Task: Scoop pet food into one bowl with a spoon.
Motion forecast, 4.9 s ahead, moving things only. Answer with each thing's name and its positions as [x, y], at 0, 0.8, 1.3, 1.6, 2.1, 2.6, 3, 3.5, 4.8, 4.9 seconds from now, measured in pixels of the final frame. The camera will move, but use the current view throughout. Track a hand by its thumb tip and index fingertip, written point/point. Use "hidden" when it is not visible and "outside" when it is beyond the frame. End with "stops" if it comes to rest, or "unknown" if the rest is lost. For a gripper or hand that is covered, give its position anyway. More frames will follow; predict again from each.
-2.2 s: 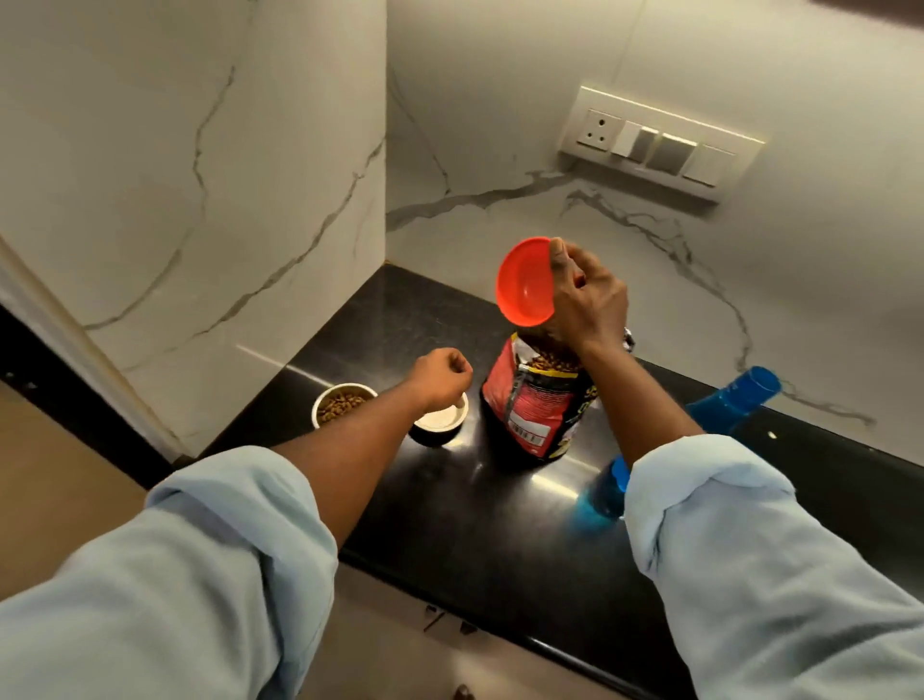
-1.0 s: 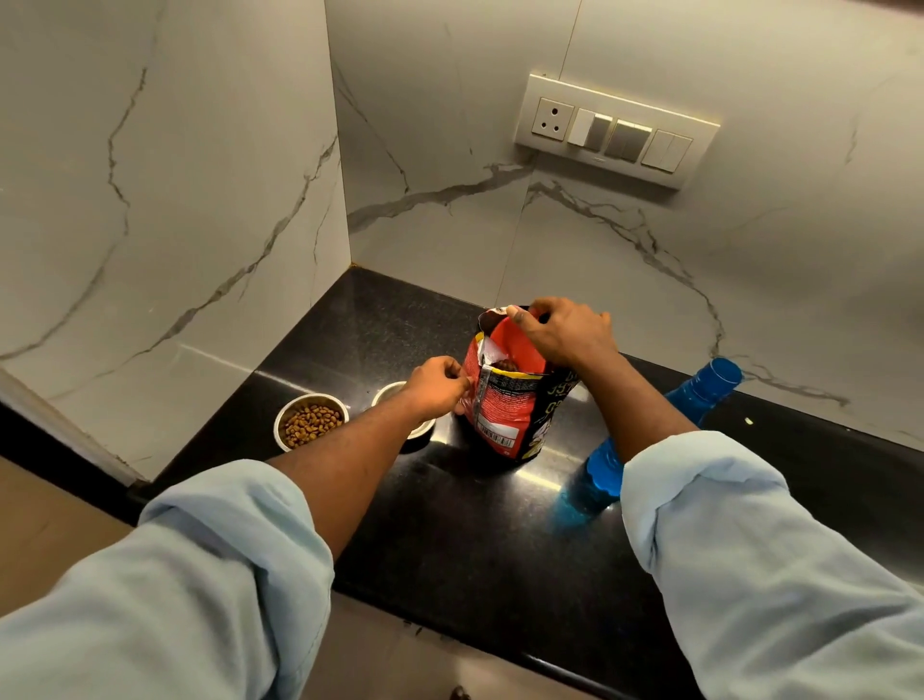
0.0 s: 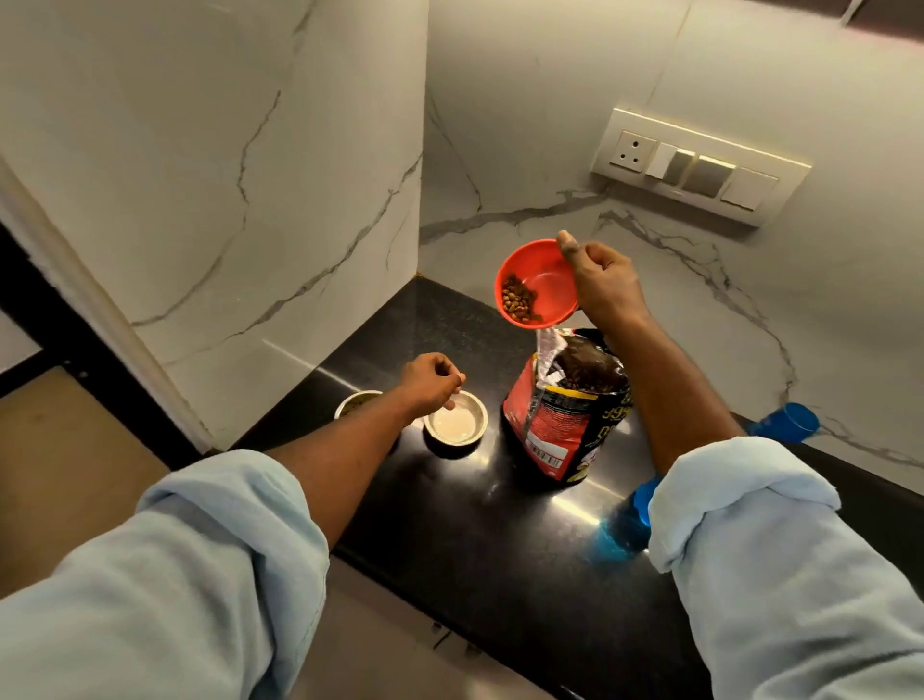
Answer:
red plastic scoop cup: [537, 284] [377, 380] [364, 376] [362, 391] [359, 384] [365, 383] [401, 341] [542, 289] [595, 369] [599, 361]
red and black pet food bag: [567, 404] [567, 404] [567, 404] [567, 404] [567, 404] [567, 404] [567, 404] [567, 404] [586, 397] [589, 389]
left hand: [458, 377]/[457, 380] [338, 431]/[339, 439] [345, 432]/[345, 433] [345, 435]/[346, 436] [346, 436]/[344, 435] [346, 441]/[348, 437] [345, 420]/[340, 433] [439, 360]/[428, 366] [535, 429]/[528, 371] [542, 422]/[529, 364]
right hand: [561, 234]/[562, 271] [367, 365]/[392, 365] [355, 371]/[380, 361] [353, 376]/[380, 373] [349, 379]/[374, 365] [357, 386]/[382, 363] [424, 309]/[428, 325] [578, 253]/[577, 286] [549, 448]/[607, 419] [557, 437]/[611, 411]

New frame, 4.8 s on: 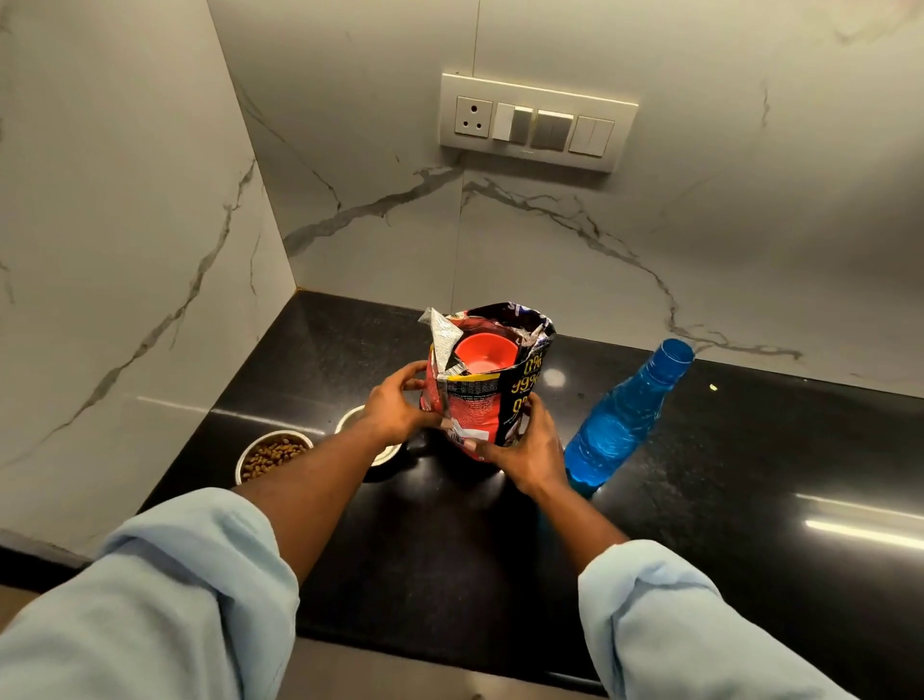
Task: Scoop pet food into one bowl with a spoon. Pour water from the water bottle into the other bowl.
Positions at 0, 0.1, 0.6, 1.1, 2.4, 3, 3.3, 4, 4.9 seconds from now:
red plastic scoop cup: [487, 352] [488, 343] [513, 302] stops
red and black pet food bag: [485, 382] [487, 373] [507, 325] stops
blue water bottle: [622, 421] [622, 421] [622, 421] [622, 421] [610, 406] [536, 396] [480, 385] [478, 414] [485, 426]
left hand: [448, 426]/[428, 367] [454, 416]/[428, 360] [488, 377]/[454, 331] [480, 393]/[455, 340] [498, 453]/[478, 425] [409, 456]/[401, 460] [377, 459]/[370, 464] [362, 460]/[353, 459] [351, 465]/[346, 467]
right hand: [465, 443]/[517, 393] [470, 429]/[518, 384] [512, 377]/[545, 347] [510, 391]/[541, 357] [590, 425]/[659, 387] [511, 409]/[535, 370] [463, 420]/[469, 370] [434, 439]/[423, 385] [435, 459]/[421, 412]

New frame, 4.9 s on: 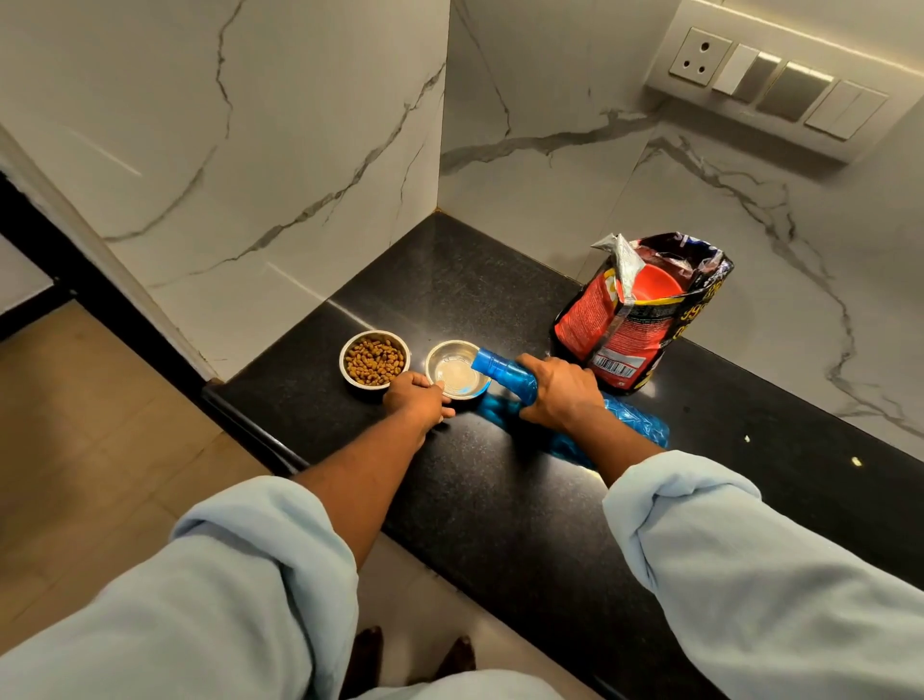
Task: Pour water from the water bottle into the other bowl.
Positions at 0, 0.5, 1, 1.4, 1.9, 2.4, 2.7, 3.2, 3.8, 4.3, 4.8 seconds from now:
blue water bottle: [572, 401] [580, 411] [579, 418] [583, 418] [584, 418] [585, 421] [587, 422] [583, 425] [592, 397] [656, 402] [723, 377]
left hand: [437, 386]/[432, 386] [438, 390]/[435, 391] [439, 391]/[435, 391] [439, 392]/[436, 394] [440, 392]/[437, 393] [440, 392]/[436, 393] [440, 393]/[437, 392] [440, 389]/[438, 391] [447, 388]/[434, 399] [552, 386]/[540, 396] [608, 406]/[591, 405]
right hand: [516, 411]/[518, 362] [527, 424]/[524, 372] [526, 432]/[523, 378] [527, 432]/[523, 379] [527, 432]/[523, 377] [530, 435]/[525, 382] [531, 437]/[528, 382] [528, 432]/[529, 379] [546, 392]/[571, 347] [627, 389]/[668, 340] [704, 365]/[765, 335]

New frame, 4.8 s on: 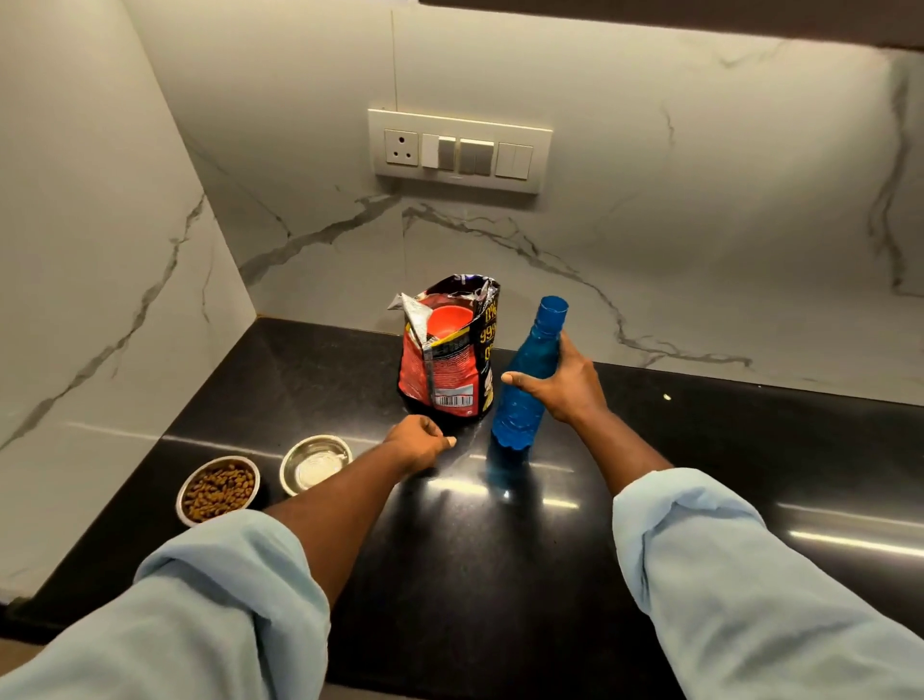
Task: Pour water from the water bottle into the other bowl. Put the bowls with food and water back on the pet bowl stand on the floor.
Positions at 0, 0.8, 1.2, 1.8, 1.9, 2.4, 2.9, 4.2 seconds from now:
blue water bottle: [528, 377] [538, 355] stops
steel bowl with kibble: [218, 491] [218, 491] [218, 491] [218, 491] [218, 491] [223, 490] [232, 498] outside
shiny steel water bowl: [316, 466] [316, 466] [316, 466] [316, 466] [316, 466] [315, 466] [321, 474] [50, 683]
left hand: [454, 439]/[442, 444] [433, 442]/[420, 443] [413, 455]/[401, 464] [264, 495]/[249, 510] [238, 503]/[229, 514] [183, 515]/[175, 519] [194, 526]/[189, 521] outside
right hand: [503, 375]/[541, 332] [512, 349]/[560, 324] [522, 395]/[558, 392] [395, 481]/[398, 483] [374, 483]/[380, 482] [336, 473]/[349, 471] [347, 484]/[354, 472] [101, 665]/[99, 653]

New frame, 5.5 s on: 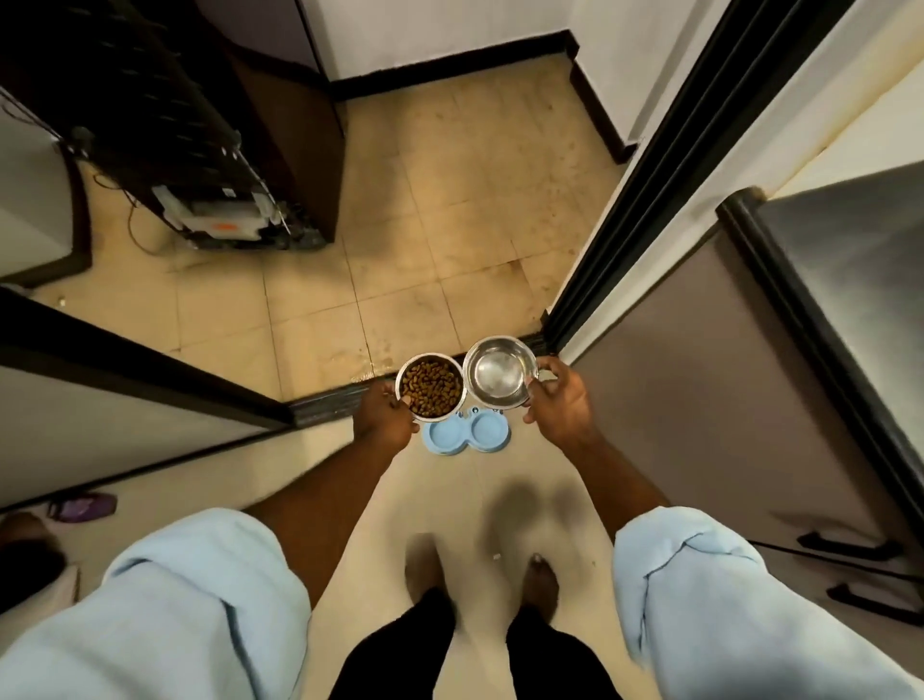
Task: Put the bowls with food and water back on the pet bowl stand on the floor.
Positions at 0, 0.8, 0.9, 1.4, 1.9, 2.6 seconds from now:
steel bowl with kibble: [430, 387] [444, 428] stops
shiny steel water bowl: [501, 372] [495, 430] [493, 432] [488, 433] stops
left hand: [404, 405]/[399, 397] [428, 439]/[426, 436] [429, 441]/[427, 439] [430, 439]/[428, 438] [430, 441]/[429, 441] [437, 441]/[427, 442]
right hand: [531, 380]/[531, 370] [513, 437]/[511, 432] [510, 439]/[508, 434] [503, 439]/[503, 433] [502, 436]/[502, 429] [495, 431]/[503, 427]

